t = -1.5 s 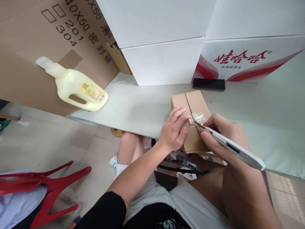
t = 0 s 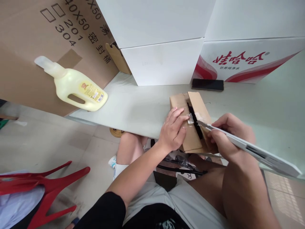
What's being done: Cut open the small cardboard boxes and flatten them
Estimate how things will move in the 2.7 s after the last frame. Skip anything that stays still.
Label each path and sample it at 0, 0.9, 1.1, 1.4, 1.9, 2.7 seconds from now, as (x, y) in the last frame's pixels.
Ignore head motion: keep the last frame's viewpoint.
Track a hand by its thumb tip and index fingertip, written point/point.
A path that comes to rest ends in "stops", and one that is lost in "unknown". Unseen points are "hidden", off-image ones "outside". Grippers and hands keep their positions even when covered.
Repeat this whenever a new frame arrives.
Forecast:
white utility knife: (248, 148) (218, 119) (219, 121) (219, 121) hidden hidden
right hand: (211, 132)/(212, 131) (216, 123)/(216, 116) (216, 123)/(216, 116) (221, 113)/(218, 109) (201, 129)/(199, 117) (215, 128)/(208, 114)

